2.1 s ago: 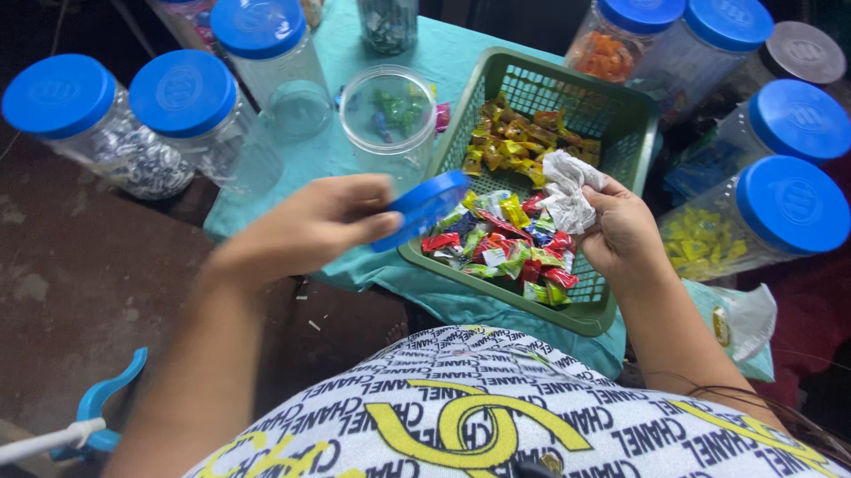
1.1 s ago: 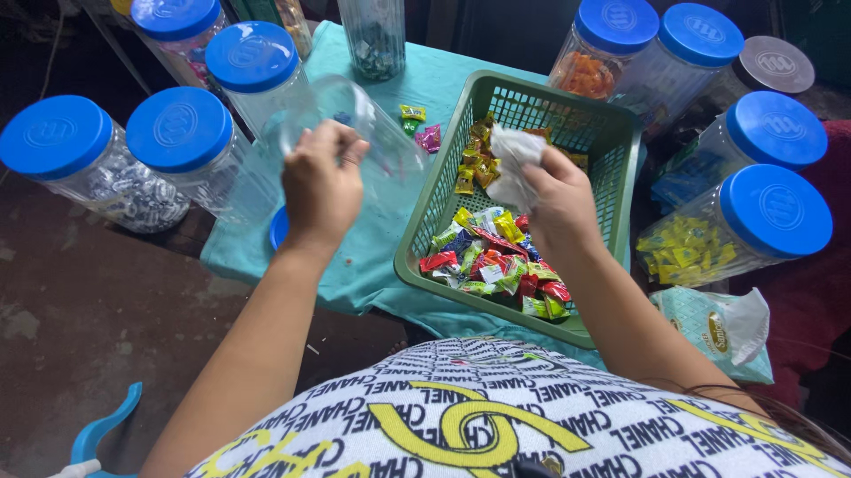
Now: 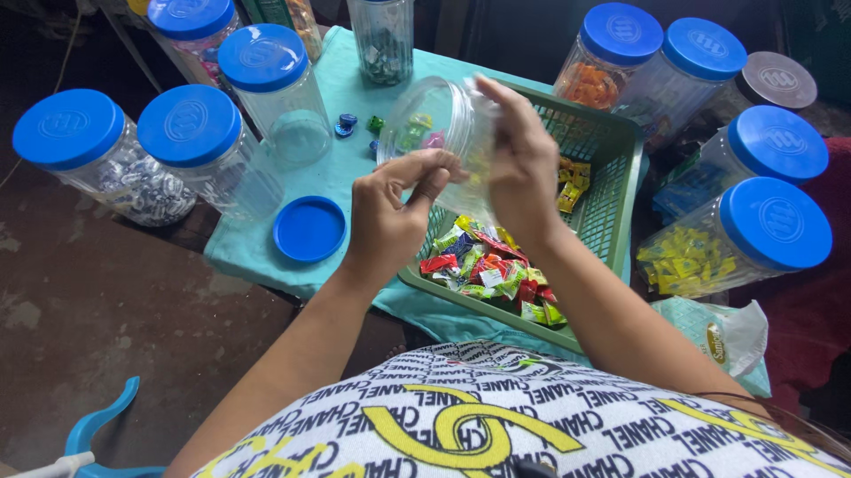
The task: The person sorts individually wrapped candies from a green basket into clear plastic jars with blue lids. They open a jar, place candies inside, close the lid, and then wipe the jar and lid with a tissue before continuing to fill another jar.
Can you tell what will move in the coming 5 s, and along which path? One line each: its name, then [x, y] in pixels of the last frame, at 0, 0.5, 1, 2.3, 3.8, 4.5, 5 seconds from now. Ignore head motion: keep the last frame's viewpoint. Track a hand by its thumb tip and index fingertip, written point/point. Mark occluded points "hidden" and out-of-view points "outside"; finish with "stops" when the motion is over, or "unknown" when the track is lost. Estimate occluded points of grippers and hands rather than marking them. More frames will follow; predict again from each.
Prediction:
clear plastic jar without lid: [445, 143] [471, 151] [463, 141] [476, 172] [469, 187] [480, 154] [467, 168]
crumpled white tissue: [531, 99] [558, 123] [553, 112] [540, 151] hidden [554, 158] hidden
left hand: [445, 173]/[455, 162] [402, 143]/[424, 141] [404, 144]/[430, 152] [443, 198]/[454, 203] [460, 174]/[470, 181] [431, 162]/[448, 164] [430, 157]/[443, 161]
right hand: [503, 138]/[486, 98] [565, 121]/[548, 116] [554, 139]/[555, 114] [543, 144]/[524, 147] [499, 127]/[483, 123] [553, 153]/[547, 142] [519, 151]/[515, 121]

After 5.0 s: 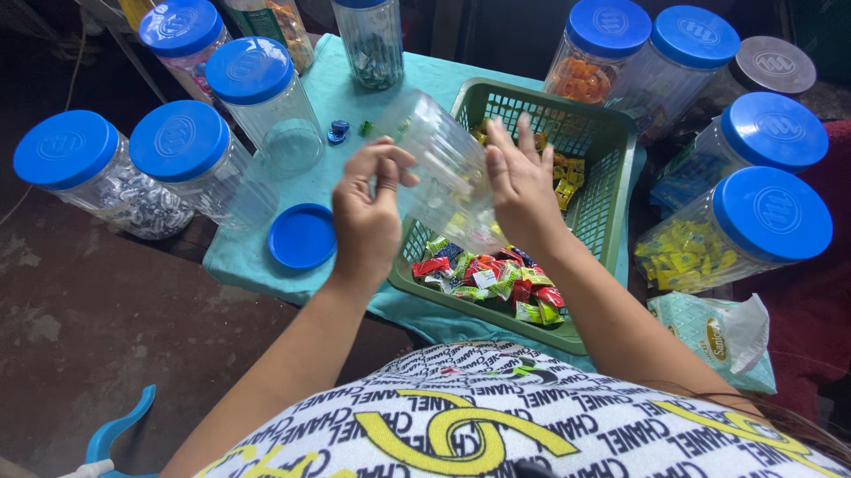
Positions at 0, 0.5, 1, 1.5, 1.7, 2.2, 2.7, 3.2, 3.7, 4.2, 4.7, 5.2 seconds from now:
clear plastic jar without lid: [439, 170] [492, 203] [447, 170] [428, 139] [383, 109] [456, 147] [390, 149] [403, 134] [471, 158] [418, 139] [466, 155] [447, 151]
crumpled white tissue: hidden hidden hidden [512, 189] [538, 178] [513, 161] [483, 163] [416, 181] [411, 127] [422, 184] [395, 133] [421, 164]
left hand: [399, 160]/[413, 164] [427, 170]/[444, 169] [362, 164]/[377, 158] [349, 133]/[364, 127] [377, 127]/[385, 112] [455, 197]/[440, 150] [336, 127]/[364, 125] [372, 121]/[335, 143] [463, 146]/[398, 140] [402, 121]/[355, 136] [425, 131]/[419, 135] [393, 129]/[352, 109]
right hand: [489, 150]/[486, 122] [517, 137]/[485, 151] [552, 149]/[539, 109] [535, 165]/[513, 145] [571, 154]/[527, 140] [506, 173]/[500, 156] [494, 160]/[485, 145] [426, 190]/[412, 170] [443, 140]/[411, 121] [440, 198]/[418, 158] [407, 181]/[396, 157] [440, 201]/[414, 153]

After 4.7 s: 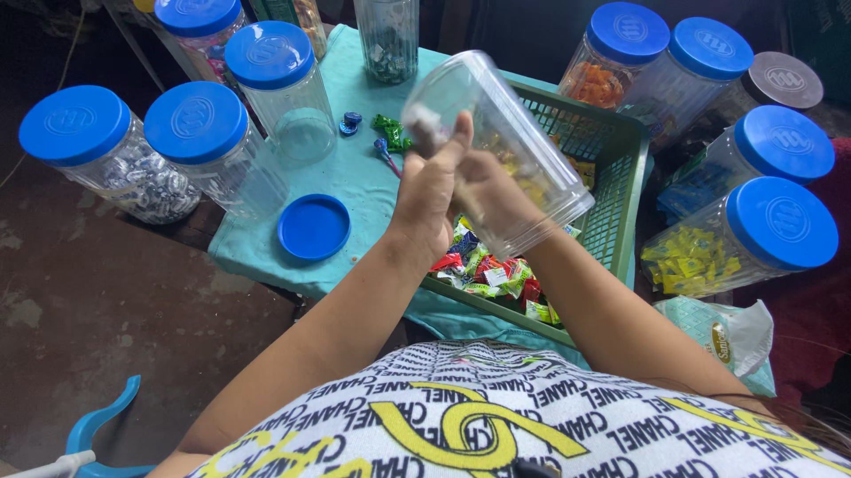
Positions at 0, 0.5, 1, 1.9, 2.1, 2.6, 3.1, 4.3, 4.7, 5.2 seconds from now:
clear plastic jar without lid: [496, 153] [479, 147] [435, 146] [512, 183] [519, 169] [451, 131] [444, 130] [548, 175] [481, 144] [506, 168]
crumpled white tissue: [425, 126] [452, 160] [439, 191] [467, 133] [459, 127] [455, 203] [442, 186] [490, 121] [456, 165] [433, 149]
left hand: [460, 125]/[445, 131] [430, 122]/[382, 100] [390, 122]/[360, 111] [449, 155]/[428, 123] [447, 155]/[440, 133] [422, 105]/[382, 105] [398, 111]/[377, 112] [482, 149]/[473, 118] [439, 118]/[412, 120] [451, 142]/[451, 141]
right hand: [436, 176]/[423, 151] [470, 198]/[444, 148] [465, 218]/[440, 170] [477, 174]/[467, 116] [467, 184]/[448, 121] [483, 223]/[453, 176] [468, 219]/[442, 174] [508, 166]/[494, 102] [458, 206]/[437, 186] [439, 153]/[431, 148]

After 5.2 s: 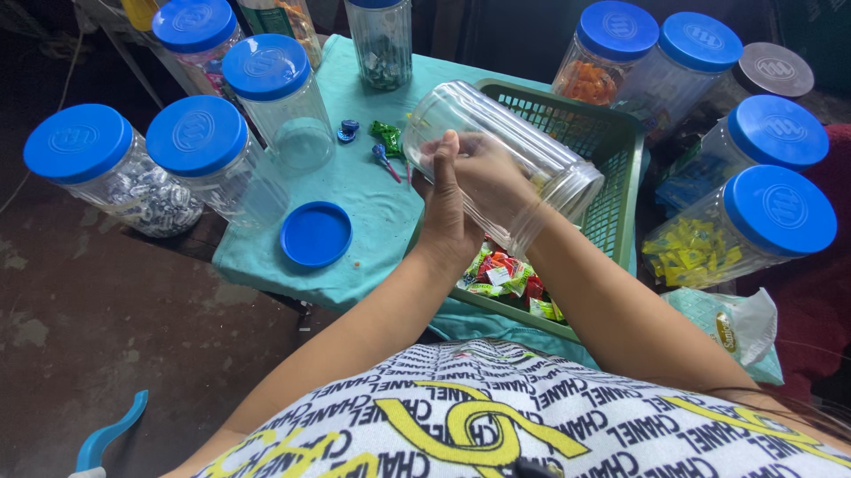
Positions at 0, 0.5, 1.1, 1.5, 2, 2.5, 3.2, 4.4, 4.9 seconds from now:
clear plastic jar without lid: [500, 165] [490, 154] [494, 151] [498, 137] [511, 146] [461, 146] [383, 143] [367, 149] [371, 138]
crumpled white tissue: [428, 149] [428, 139] [429, 129] [431, 128] [439, 117] [438, 157] [648, 199] [640, 212] [644, 210]
left hand: [445, 141]/[446, 141] [437, 135]/[424, 131] [444, 123]/[419, 135] [463, 111]/[413, 115] [459, 114]/[427, 120] [410, 120]/[374, 147] [325, 160]/[378, 152] [339, 190]/[386, 204] [395, 172]/[417, 194]
right hand: [434, 153]/[427, 148] [473, 119]/[457, 106] [446, 164]/[438, 132] [434, 144]/[436, 120] [436, 153]/[437, 125] [466, 192]/[450, 167] [653, 222]/[652, 207] [636, 199]/[651, 203] [528, 197]/[512, 165]

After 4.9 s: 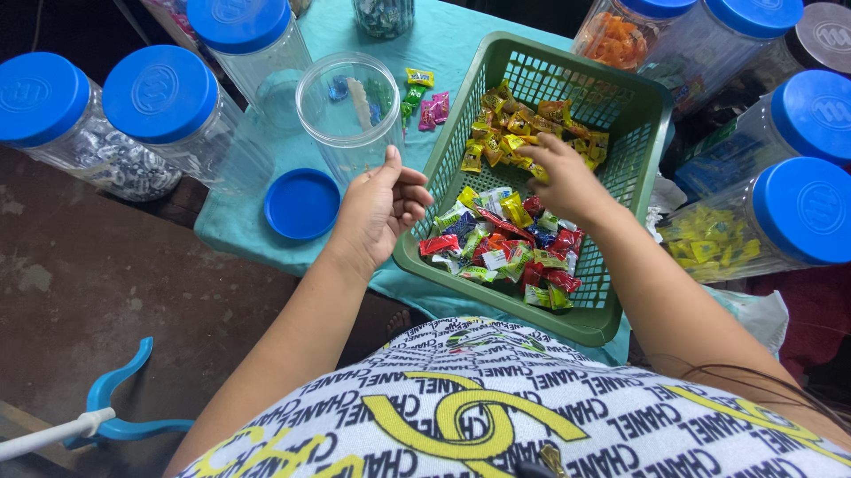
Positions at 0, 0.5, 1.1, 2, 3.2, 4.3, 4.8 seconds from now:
yellow wrapped candies: [543, 165] [548, 164] [523, 165] [443, 156] [385, 180] stops
yellow wrapped candies: hidden hidden hidden hidden [523, 170] [415, 123] [376, 163]
left hand: [392, 155]/[415, 181] [402, 148]/[418, 168] [418, 117]/[414, 97] [456, 164]/[448, 136] [367, 101]/[361, 84] [434, 118]/[433, 99] [345, 86]/[355, 50]
right hand: [537, 185]/[522, 150] [544, 173]/[541, 150] [516, 168]/[518, 148] [476, 155]/[462, 150] [525, 188]/[520, 160] [440, 183]/[432, 100] [596, 162]/[594, 144]

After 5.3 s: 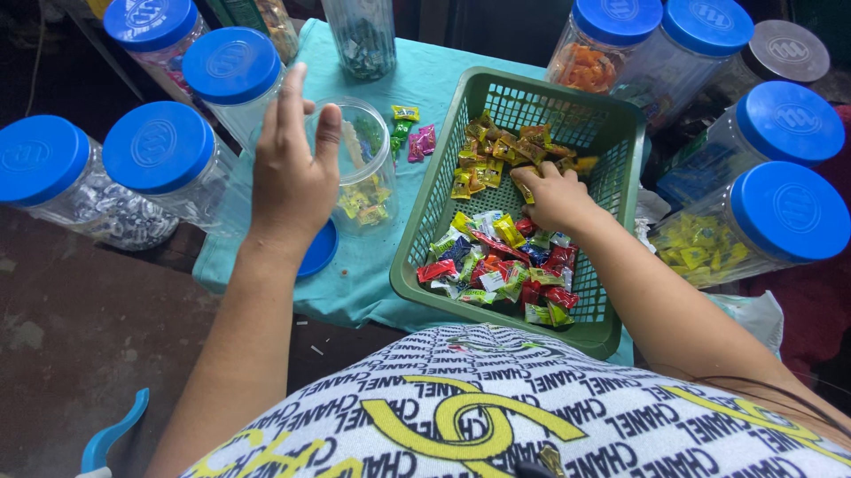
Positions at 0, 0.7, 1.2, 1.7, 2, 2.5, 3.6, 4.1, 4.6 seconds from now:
yellow wrapped candies: [527, 190] [512, 167] [448, 176] [332, 103] [361, 197] hidden hidden hidden hidden
yellow wrapped candies: hidden hidden hidden hidden [522, 182] [520, 187] [494, 166] [405, 133] [370, 200]
left hand: [340, 111]/[298, 63] [418, 157]/[410, 123] [448, 175]/[452, 164] [339, 102]/[327, 87] [308, 107]/[300, 84] [311, 126]/[304, 111] [412, 156]/[393, 107] [408, 149]/[405, 129] [344, 144]/[330, 113]
right hand: [531, 214]/[516, 176] [509, 166]/[502, 162] [455, 194]/[443, 171] [487, 209]/[492, 196] [528, 204]/[535, 170] [524, 207]/[514, 187] [493, 152]/[484, 130] [524, 167]/[517, 146] [555, 205]/[548, 168]

